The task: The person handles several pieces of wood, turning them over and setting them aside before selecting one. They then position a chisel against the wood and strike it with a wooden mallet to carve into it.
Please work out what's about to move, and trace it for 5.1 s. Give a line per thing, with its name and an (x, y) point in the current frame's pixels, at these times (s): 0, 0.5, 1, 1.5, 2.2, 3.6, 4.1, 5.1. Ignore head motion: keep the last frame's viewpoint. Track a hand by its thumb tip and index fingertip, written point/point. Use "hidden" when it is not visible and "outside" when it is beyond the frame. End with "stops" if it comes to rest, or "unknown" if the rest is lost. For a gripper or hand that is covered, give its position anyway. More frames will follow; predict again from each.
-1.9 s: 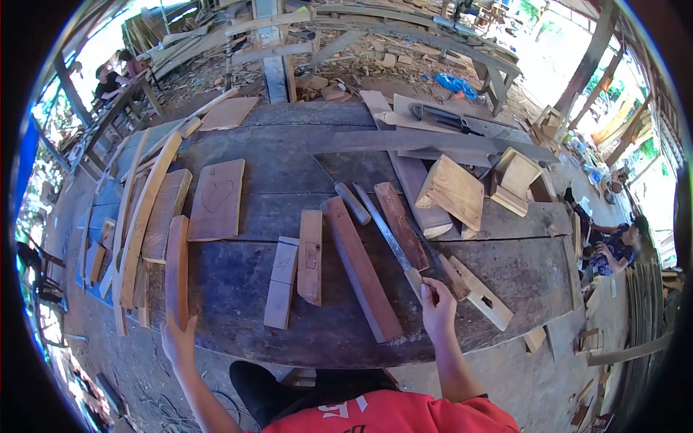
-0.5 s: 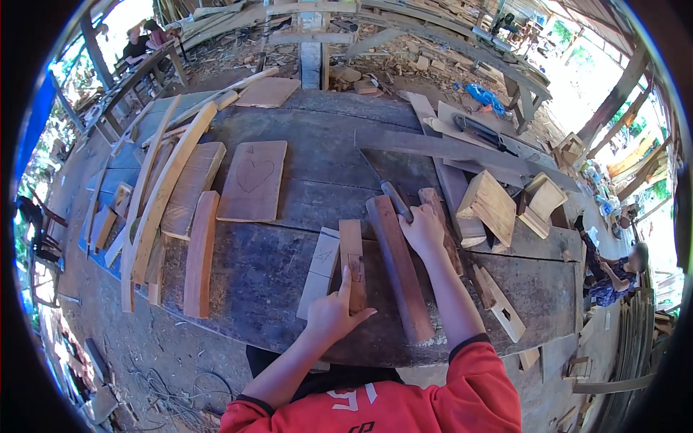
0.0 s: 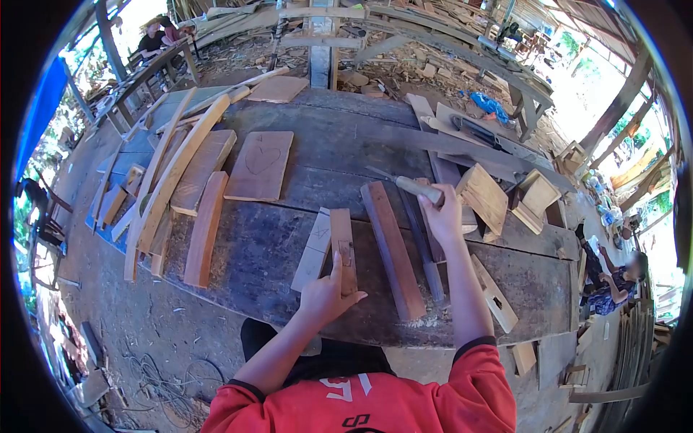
chisel with thick wooden handle: (470, 267) (470, 267) (470, 267) (465, 257) (473, 199) (393, 239) (387, 240) (402, 227)
small brown wood block with mortise: (343, 251) (342, 254) (343, 255) (343, 256) (338, 253) (338, 252) (338, 252) (306, 245)
small chisel with gray handle: (415, 188) (418, 222) (408, 241) stops
left hand: (366, 299)/(333, 252) (365, 302)/(334, 257) (367, 299)/(333, 256) (367, 299)/(331, 257) (356, 298)/(328, 254) (359, 299)/(328, 254) (359, 299)/(328, 253) (402, 259)/(395, 234)
right hand: (421, 195)/(434, 188) (419, 234)/(430, 227) (436, 262)/(445, 247) (473, 285)/(487, 271) (470, 195)/(478, 182) (406, 222)/(409, 222) (390, 227)/(395, 227) (382, 236)/(383, 220)

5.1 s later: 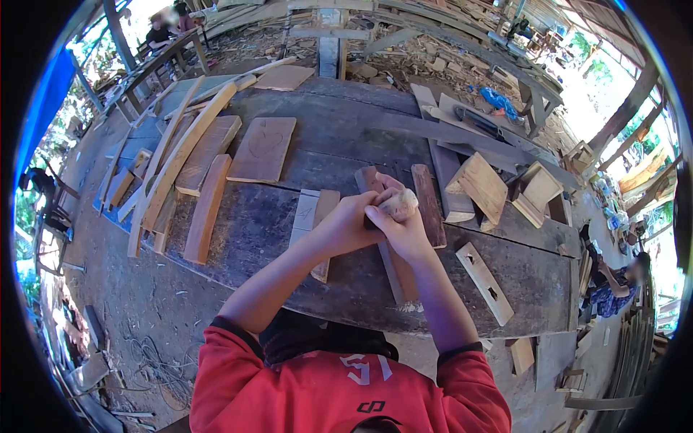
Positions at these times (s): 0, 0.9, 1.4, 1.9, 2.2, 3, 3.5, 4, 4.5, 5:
long reddish wooden beam (mallet): (389, 242) (387, 235) (394, 235) (503, 198) (493, 205) (477, 222) (504, 227) (411, 222) (388, 237) (364, 254)
chisel with thick wooden handle: (391, 206) (340, 210) (333, 208) (339, 214) (343, 216) (338, 220) (333, 225) (327, 228) (328, 229) (329, 234)
left hand: (389, 237)/(383, 212) (354, 219)/(340, 211) (346, 222)/(337, 206) (353, 226)/(343, 212) (357, 228)/(345, 214) (349, 234)/(342, 217) (344, 238)/(339, 220) (339, 240)/(335, 221) (339, 244)/(333, 227) (339, 247)/(335, 230)
right hand: (368, 211)/(371, 197) (377, 274)/(410, 249) (388, 269)/(412, 252) (439, 279)/(470, 233) (460, 279)/(468, 247) (437, 291)/(460, 252) (437, 302)/(458, 253) (402, 265)/(433, 237) (397, 262)/(413, 257) (391, 259)/(417, 225)

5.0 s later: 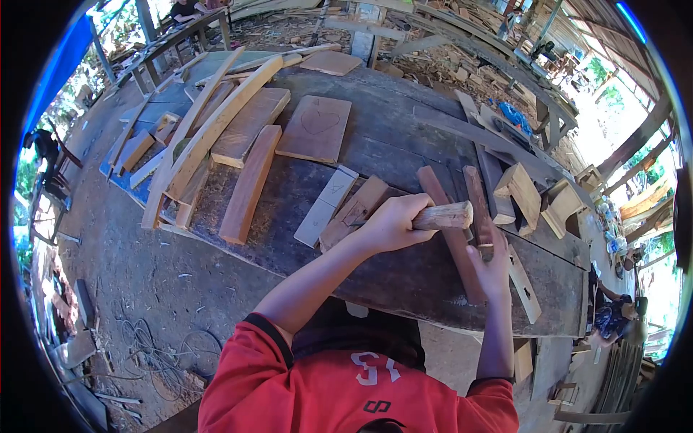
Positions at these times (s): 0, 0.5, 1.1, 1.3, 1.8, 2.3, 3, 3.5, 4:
chisel with thick wooden handle: (422, 219) (419, 218) (429, 214) (430, 211) (435, 228) (431, 237) (434, 202) (424, 193) (411, 164)
small brown wood block with mortise: (354, 214) (354, 214) (370, 206) (372, 202) (373, 202) (371, 201) (370, 201) stops
left hand: (432, 233)/(429, 215) (408, 247)/(404, 209) (370, 230)/(351, 205) (371, 224)/(352, 201) stops
right hand: (467, 249)/(489, 220) (435, 224)/(456, 185) (458, 209)/(471, 182) (465, 207)/(470, 187) (470, 235)/(476, 220) (459, 249)/(465, 241) (476, 188)/(475, 187) (449, 176)/(460, 171) (428, 168)/(438, 130)

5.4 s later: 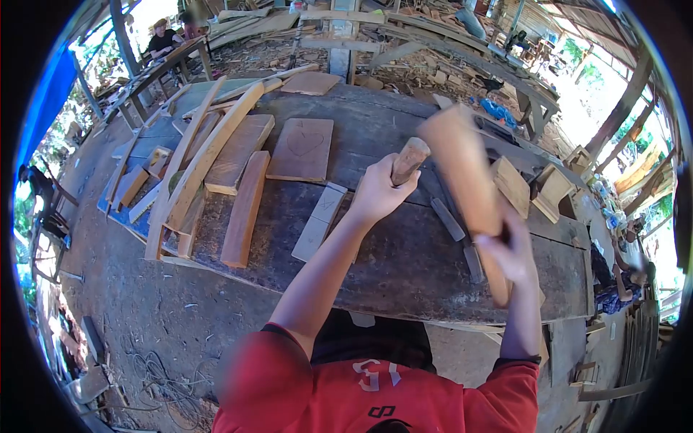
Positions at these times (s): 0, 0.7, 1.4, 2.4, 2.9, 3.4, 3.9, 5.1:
long reddish wooden beam (mallet): (476, 200) (526, 205) (539, 209) (477, 231) (524, 213) (502, 221) (456, 240) (428, 239)
chisel with thick wooden handle: (403, 168) (414, 177) (416, 181) (420, 193) (418, 197) (416, 198) (415, 201) (405, 210)
left hand: (416, 174)/(404, 167) (423, 183)/(414, 176) (428, 188)/(415, 183) (428, 202)/(420, 194) (425, 206)/(420, 194) (423, 206)/(419, 194) (423, 211)/(417, 197) (403, 219)/(388, 185)
right hand: (477, 240)/(489, 193) (509, 231)/(509, 206) (523, 232)/(521, 202) (473, 247)/(491, 209) (517, 225)/(513, 214) (488, 236)/(495, 211) (447, 248)/(459, 212) (430, 217)/(435, 192)

